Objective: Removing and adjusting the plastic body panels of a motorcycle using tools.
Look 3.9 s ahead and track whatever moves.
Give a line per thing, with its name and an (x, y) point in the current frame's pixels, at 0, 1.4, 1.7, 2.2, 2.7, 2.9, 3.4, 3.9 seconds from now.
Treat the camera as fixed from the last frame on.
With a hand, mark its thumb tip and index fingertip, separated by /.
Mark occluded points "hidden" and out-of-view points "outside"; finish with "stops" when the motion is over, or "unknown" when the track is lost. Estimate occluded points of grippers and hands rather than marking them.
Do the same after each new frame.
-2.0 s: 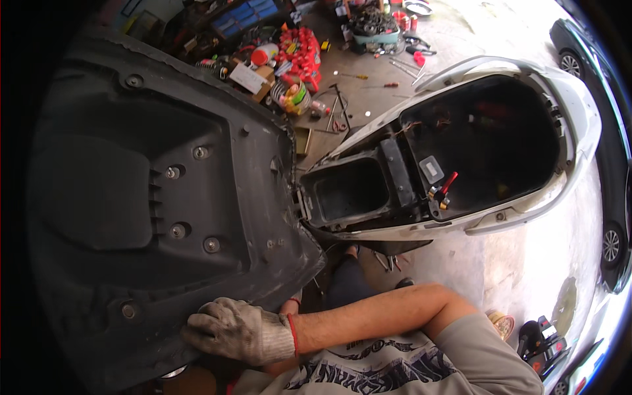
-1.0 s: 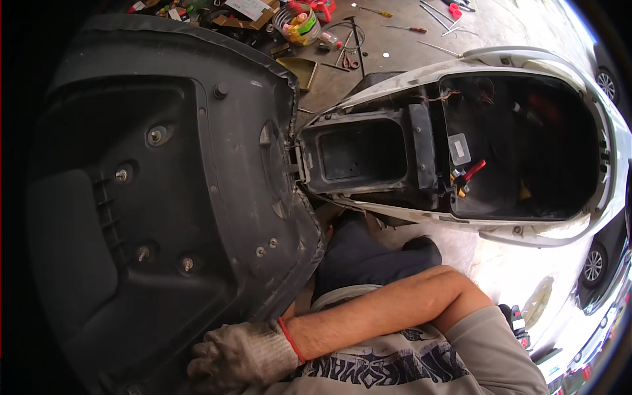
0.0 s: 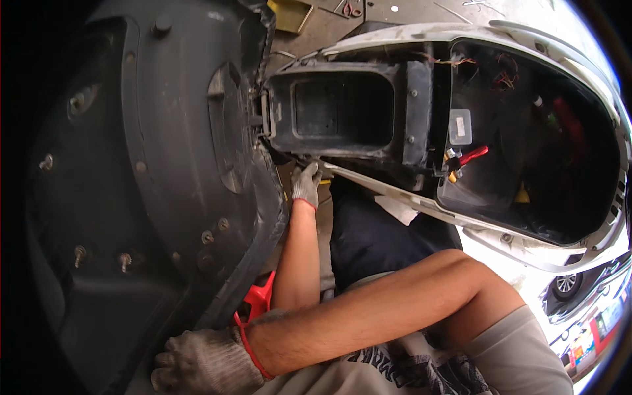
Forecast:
black hinged scooter seat: (138, 188) (160, 216) (162, 218) (162, 212) (164, 202) stops
curved dark gray plastic body panel: (292, 64) (279, 71) (279, 71) (281, 70) (282, 68) stops
right hand: (203, 393)/(177, 383) outside outside/(176, 391) outside/(173, 391) outside outside/(194, 394) (181, 394)/(169, 384) outside/(179, 392)

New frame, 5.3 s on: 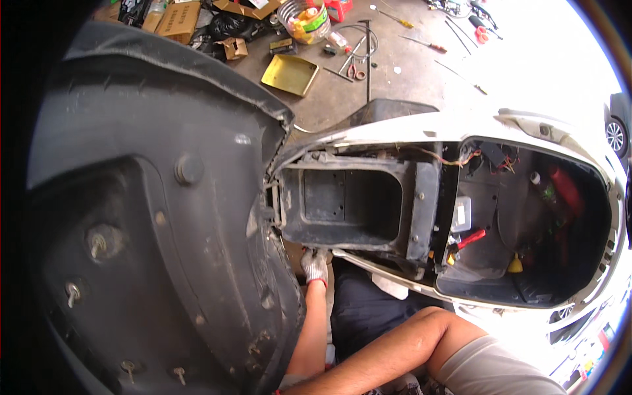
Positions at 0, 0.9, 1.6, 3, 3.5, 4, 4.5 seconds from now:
black hinged scooter seat: (153, 237) (198, 235) stops
right hand: outside (337, 147)/(337, 136) (336, 143)/(334, 139) (329, 144)/(321, 148) (324, 141)/(328, 140) (340, 140)/(340, 137) (341, 138)/(336, 138)

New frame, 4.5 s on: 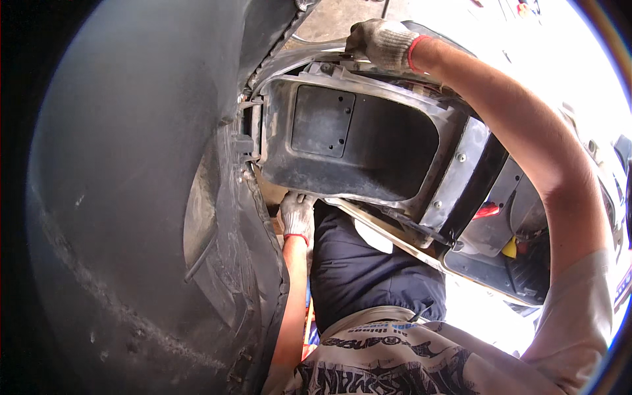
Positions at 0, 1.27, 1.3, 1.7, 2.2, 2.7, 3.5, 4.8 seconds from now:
right hand: (359, 53)/(350, 52) (352, 44)/(365, 45) (352, 42)/(365, 44) (341, 45)/(358, 49) (354, 51)/(358, 56) (369, 49)/(353, 46) (358, 49)/(354, 51) (347, 69)/(344, 58)

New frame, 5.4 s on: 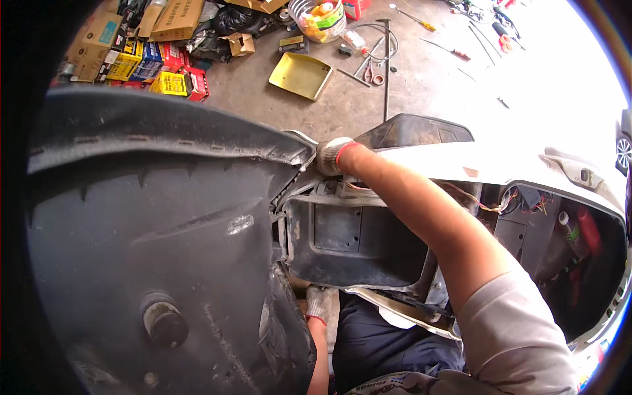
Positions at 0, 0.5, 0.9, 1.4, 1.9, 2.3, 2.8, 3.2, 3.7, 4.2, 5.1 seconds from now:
black hinged scooter seat: (163, 262) (163, 262) (163, 262) (163, 262) (163, 262) (163, 262) (163, 262) (163, 262) (161, 291) (157, 296) (134, 268)
curved dark gray plastic body panel: (309, 181) (312, 181) (311, 170) (313, 164) (310, 166) (311, 165) (315, 163) (313, 159) (311, 161) (313, 159) (317, 158)
left hand: (329, 255)/(326, 249) (335, 276)/(332, 271) (340, 279)/(337, 271) (337, 275)/(339, 272) (327, 274)/(330, 271) (338, 270)/(340, 269) (342, 266)/(344, 269) (338, 266)/(338, 267) (333, 268)/(335, 265) (332, 267)/(334, 265) (326, 256)/(325, 254)
right hand: (323, 167)/(324, 161) (324, 185)/(321, 175) (330, 171)/(336, 167) (399, 233)/(394, 219) (393, 334)/(387, 331) (367, 309)/(366, 298) (357, 299)/(354, 271) (350, 314)/(349, 296) (316, 380)/(307, 358) outside outside

